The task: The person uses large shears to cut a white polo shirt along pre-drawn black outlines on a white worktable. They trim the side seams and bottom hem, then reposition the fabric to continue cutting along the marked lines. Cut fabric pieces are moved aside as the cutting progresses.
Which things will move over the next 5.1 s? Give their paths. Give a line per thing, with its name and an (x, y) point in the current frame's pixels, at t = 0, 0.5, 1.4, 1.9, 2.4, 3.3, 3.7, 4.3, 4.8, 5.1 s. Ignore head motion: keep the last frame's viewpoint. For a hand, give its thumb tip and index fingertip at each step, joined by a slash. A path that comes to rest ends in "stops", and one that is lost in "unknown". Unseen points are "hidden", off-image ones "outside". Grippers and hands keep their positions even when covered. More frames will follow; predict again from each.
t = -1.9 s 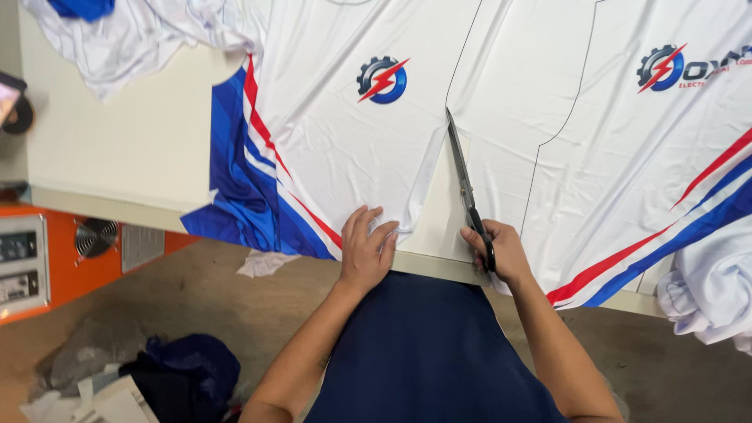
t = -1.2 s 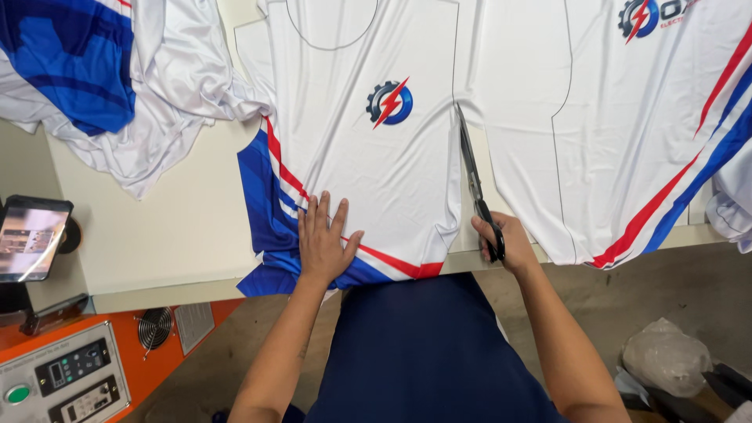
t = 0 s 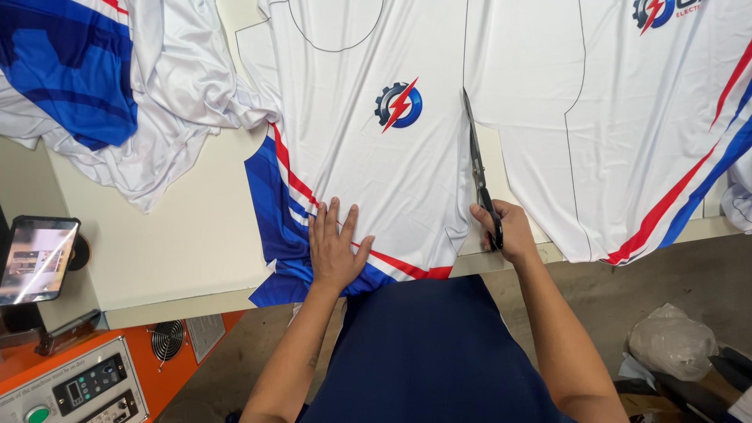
large black shears: (478, 173) (467, 169) (453, 139) (450, 136) (456, 138) (456, 137) (458, 138) (457, 130) (455, 106) (455, 105)
white polo front panel with gear logo: (372, 148) (372, 148) (372, 148) (372, 148) (363, 142) (357, 139) stops
left hand: (370, 237)/(355, 205) (366, 237)/(350, 205) (360, 235)/(345, 203) (344, 149)/(336, 112) (319, 91)/(308, 46) (344, 125)/(334, 75) (345, 125)/(334, 75) unknown
right hand: (472, 205)/(482, 221) (455, 205)/(464, 221) (439, 169)/(443, 190) (436, 169)/(441, 190) (440, 169)/(444, 188) (445, 171)/(449, 188) (444, 171)/(451, 188) (444, 161)/(449, 182) (445, 137)/(448, 160) (444, 136)/(448, 157)

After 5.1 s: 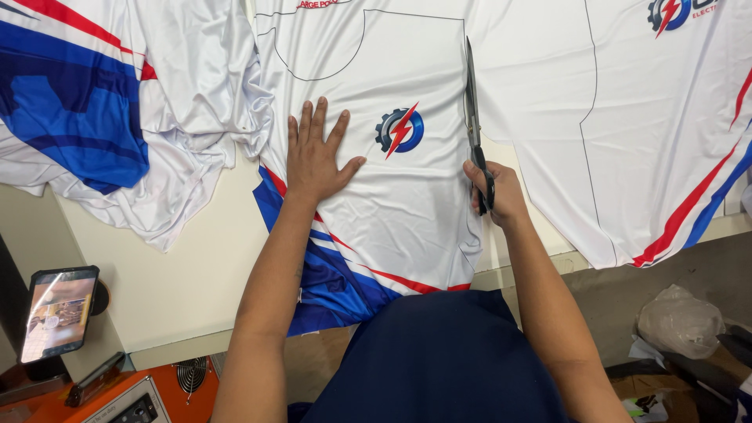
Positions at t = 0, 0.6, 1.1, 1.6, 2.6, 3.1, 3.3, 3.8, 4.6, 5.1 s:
large black shears: (474, 129) (468, 124) (463, 104) (464, 102) (470, 94) (600, 75) (616, 58) (680, 154) (612, 132) (582, 127)
white polo front panel with gear logo: (376, 167) (376, 167) (368, 166) (369, 165) (379, 177) (385, 189) (384, 191) (426, 235) (422, 222) (425, 222)
large white printed fabric sheet with lettering: (638, 123) (638, 123) (638, 123) (638, 123) (638, 123) (638, 123) (696, 96) (691, 101) (673, 63) (673, 63)
left hand: (364, 158)/(346, 110) (357, 100)/(340, 49) (343, 93)/(320, 43) (345, 93)/(321, 41) (411, 197)/(386, 155) (452, 242)/(419, 212) (443, 248)/(432, 235) (475, 312)/(468, 305) (376, 170)/(335, 165) (430, 167)/(394, 155)
right hand: (465, 161)/(470, 180) (456, 163)/(470, 184) (454, 132)/(460, 158) (454, 133)/(459, 154) (459, 123)/(468, 145) (621, 128)/(633, 119) (646, 109)/(652, 103) (698, 204)/(716, 185) (656, 160)/(678, 144) (619, 150)/(639, 140)

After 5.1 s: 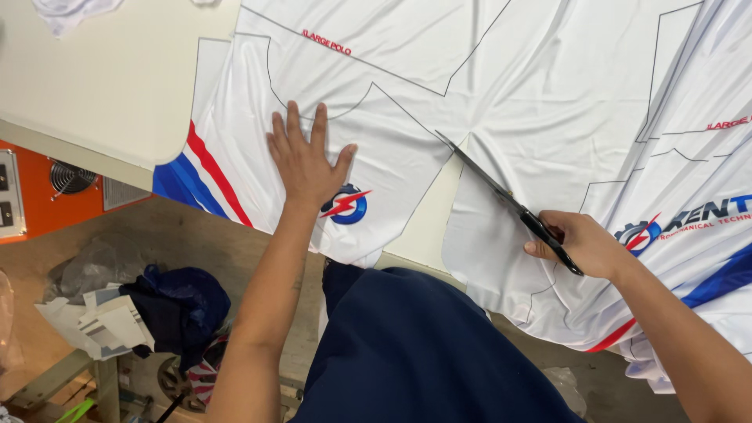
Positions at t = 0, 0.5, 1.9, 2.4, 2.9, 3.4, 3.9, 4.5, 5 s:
large black shears: (511, 201) (509, 205) (516, 195) (518, 196) (520, 196) (515, 192) (462, 218) (430, 211) (427, 206)
left hand: (350, 144)/(320, 107) outside unknown
right hand: (522, 245)/(548, 247) (518, 250)/(547, 250) (528, 240)/(560, 241) (529, 241)/(560, 245) (530, 241)/(567, 246) (528, 238)/(557, 242) (452, 264)/(460, 275) (406, 241)/(409, 255) (404, 239)/(405, 251)

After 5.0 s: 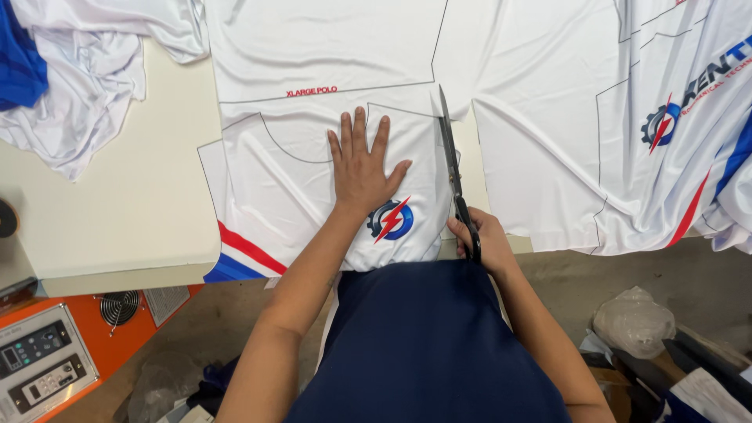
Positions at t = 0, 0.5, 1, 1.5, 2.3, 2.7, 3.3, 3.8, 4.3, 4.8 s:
large black shears: (455, 179) (450, 173) (445, 172) (445, 151) (447, 151) (436, 154) (417, 133) (404, 128) (406, 124) (408, 110)
white polo front panel with gear logo: (341, 211) (341, 211) (341, 211) (341, 211) (341, 211) (333, 205) (329, 189) (311, 184) stops
left hand: (408, 161)/(385, 115) (406, 159)/(383, 114) (404, 158)/(380, 112) (404, 156)/(379, 110) (403, 157)/(379, 111) (400, 156)/(376, 110) (344, 96)/(327, 49) (331, 94)/(313, 45) stops
right hand: (448, 217)/(454, 229) (441, 211)/(448, 224) (436, 211)/(445, 225) (435, 191)/(440, 203) (435, 192)/(448, 208) (431, 195)/(436, 210) (393, 173)/(396, 193) (383, 156)/(386, 180) (380, 155)/(387, 180) (388, 140)/(388, 163)

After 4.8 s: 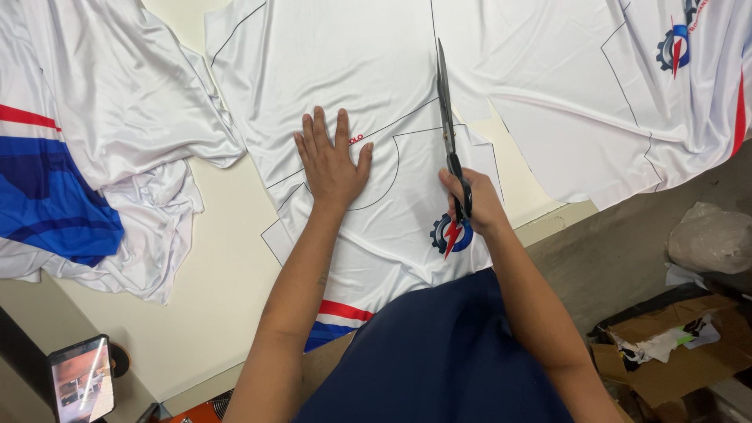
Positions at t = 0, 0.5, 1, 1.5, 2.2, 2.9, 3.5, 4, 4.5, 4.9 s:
large black shears: (449, 135) (448, 113) (448, 116) (444, 81) (442, 79) (440, 28) outside (499, 54) (528, 57) (525, 54)
white polo front panel with gear logo: (382, 230) (382, 230) (382, 230) (382, 230) (382, 230) (382, 230) (382, 230) (396, 227) (406, 233) (392, 243)
large white printed fabric sheet with lettering: (636, 73) (636, 73) (636, 73) (636, 73) (636, 73) (636, 73) (636, 73) (636, 73) (671, 23) outside
right hand: (440, 169)/(446, 189) (437, 147)/(445, 168) (433, 151)/(448, 173) (433, 115)/(447, 143) (427, 114)/(442, 140) (426, 60)/(445, 93) (423, 2)/(443, 40) (488, 110)/(503, 120) (570, 93)/(576, 89) outside

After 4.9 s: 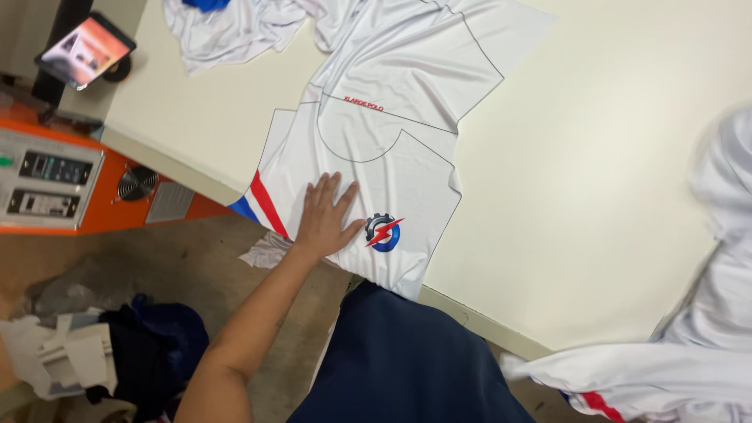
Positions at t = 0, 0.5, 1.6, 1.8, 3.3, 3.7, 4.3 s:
large black shears: (561, 211) (560, 204) (717, 247) (743, 254) (727, 327) stops
white polo front panel with gear logo: (358, 211) (353, 218) (535, 205) (523, 198) (507, 244) (572, 71) (582, 149)
large white printed fabric sheet with lettering: (699, 329) (640, 360) stops
left hand: (363, 222)/(354, 182) (291, 205)/(260, 180) (461, 257)/(464, 249) (424, 255)/(424, 242) (322, 169)/(326, 155) unknown
right hand: (704, 284)/(713, 288) (545, 252)/(555, 252) unknown

